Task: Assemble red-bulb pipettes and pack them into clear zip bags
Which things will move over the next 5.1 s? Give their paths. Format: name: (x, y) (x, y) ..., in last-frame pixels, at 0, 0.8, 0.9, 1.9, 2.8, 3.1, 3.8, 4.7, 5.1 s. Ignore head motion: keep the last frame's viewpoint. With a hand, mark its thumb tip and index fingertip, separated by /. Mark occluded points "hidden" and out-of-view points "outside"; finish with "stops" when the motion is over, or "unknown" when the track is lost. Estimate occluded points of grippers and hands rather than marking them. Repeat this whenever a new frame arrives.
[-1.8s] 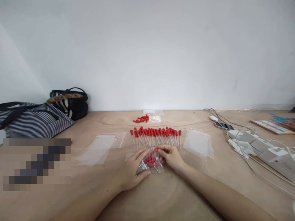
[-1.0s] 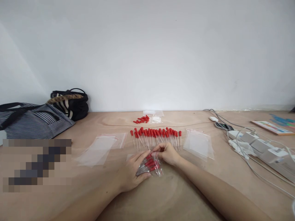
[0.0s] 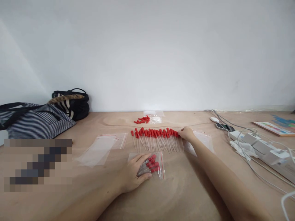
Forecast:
clear zip bag of red-bulb pipettes: (148, 165) (148, 164) (148, 164) (148, 165) (146, 165) (143, 165) (144, 164) (149, 177) (151, 177)
red-bulb pipette: (182, 139) (172, 156) (171, 157) (156, 170) hidden hidden hidden hidden hidden
left hand: (149, 175)/(153, 155) (149, 173)/(153, 155) (150, 174)/(153, 155) (150, 177)/(153, 156) (151, 178)/(154, 156) (151, 177)/(153, 155) (151, 177)/(152, 155) (154, 203)/(161, 175) (155, 198)/(161, 179)
right hand: (179, 134)/(179, 133) (177, 145)/(177, 144) (175, 148)/(175, 146) (162, 170)/(158, 172) (156, 171)/(155, 169) (154, 171)/(155, 165) (159, 172)/(156, 169) (169, 169)/(159, 173) (170, 175)/(165, 181)

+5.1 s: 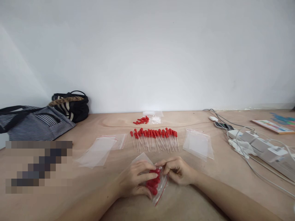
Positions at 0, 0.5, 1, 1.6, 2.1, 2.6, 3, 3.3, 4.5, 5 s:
clear zip bag of red-bulb pipettes: (150, 177) (151, 175) (159, 166) (157, 145) (155, 146) (156, 145) (156, 145) (155, 146) (156, 144) (156, 143)
left hand: (153, 197)/(160, 179) (156, 204)/(155, 184) (155, 194)/(152, 177) (157, 161)/(158, 158) (147, 160)/(149, 161) (146, 159)/(151, 157) (146, 158)/(151, 158) (148, 158)/(151, 158) (150, 158)/(149, 160) (151, 160)/(148, 161)
right hand: (169, 175)/(164, 180) (169, 176)/(169, 179) (172, 165)/(175, 168) (169, 150)/(170, 151) (167, 154)/(165, 155) (168, 155)/(166, 156) (168, 155)/(167, 157) (164, 156)/(163, 158) (158, 154)/(156, 154) (153, 158)/(151, 156)

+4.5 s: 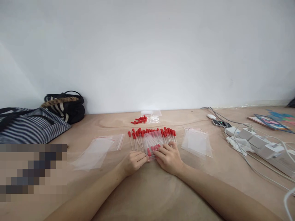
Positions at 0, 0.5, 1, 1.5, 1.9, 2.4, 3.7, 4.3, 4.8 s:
left hand: (148, 159)/(147, 160) (149, 161)/(146, 162) (149, 160)/(147, 161) (148, 158)/(147, 159) (149, 157)/(149, 156) (149, 155)/(152, 155) stops
right hand: (156, 154)/(154, 154) (151, 158)/(149, 156) (154, 156)/(150, 156) (165, 157)/(163, 154) (163, 154)/(162, 155) (166, 154)/(164, 155) (156, 156)/(155, 156) (159, 153)/(157, 154) (155, 153)/(154, 153)

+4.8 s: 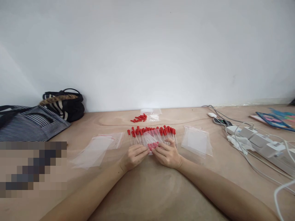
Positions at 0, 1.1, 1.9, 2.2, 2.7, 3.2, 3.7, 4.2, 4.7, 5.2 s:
clear zip bag of red-bulb pipettes: (152, 141) (155, 142) (127, 137) (106, 140) (105, 138) (104, 143) stops
clear zip bag: (112, 141) (112, 141) (112, 141) (112, 141) (112, 141) (111, 138) (131, 171) (136, 169) (135, 169) (137, 167)
left hand: (148, 153)/(151, 153) (147, 151)/(154, 145) (124, 140)/(124, 138) (103, 139)/(103, 136) (119, 146)/(117, 141) (114, 139)/(116, 133) (152, 187)/(154, 162) (158, 184)/(154, 152) (159, 181)/(154, 151) (156, 182)/(153, 149)
right hand: (155, 151)/(154, 152) (169, 149)/(167, 150) (160, 163)/(160, 157) (163, 156)/(162, 153) (162, 156)/(163, 155) (161, 157)/(162, 155) (162, 155)/(161, 154) (160, 163)/(156, 162) (158, 169)/(152, 167) (156, 175)/(144, 168)

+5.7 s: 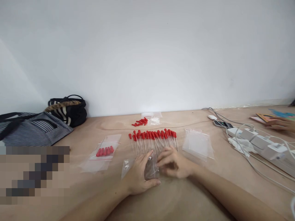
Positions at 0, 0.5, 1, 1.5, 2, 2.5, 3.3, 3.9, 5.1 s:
clear zip bag: (141, 168) (140, 168) (140, 168) (141, 169) (141, 168) (140, 164) stops
red-bulb pipette: hidden (167, 139) (169, 137) (164, 156) (151, 174) (148, 167) (148, 162) (150, 163) hidden
red-bulb pipette: hidden hidden hidden hidden (176, 141) (176, 141) (176, 141) (176, 140) (149, 169)
left hand: (159, 184)/(154, 152) (159, 189)/(153, 152) (161, 186)/(154, 152) (161, 185)/(154, 151) (163, 187)/(157, 153) (152, 182)/(151, 156) (146, 171)/(152, 159) (149, 174)/(154, 161) (150, 174)/(154, 158)
right hand: (163, 168)/(156, 166) (163, 131)/(165, 133) (168, 123)/(169, 127) (171, 142)/(172, 142) (157, 174)/(153, 175) (157, 168)/(152, 168) (164, 147)/(164, 147) (172, 132)/(172, 134) (158, 167)/(157, 167)

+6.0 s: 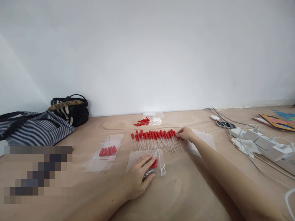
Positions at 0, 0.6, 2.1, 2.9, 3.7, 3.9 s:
red-bulb pipette: (179, 141) (170, 153) (153, 169) hidden hidden hidden
red-bulb pipette: (177, 140) (177, 140) (177, 140) (178, 140) (181, 141) (184, 130)
right hand: (177, 136)/(177, 136) (176, 141)/(175, 140) (160, 170)/(160, 170) (172, 133)/(173, 132) (176, 135)/(177, 135) (182, 131)/(181, 130)

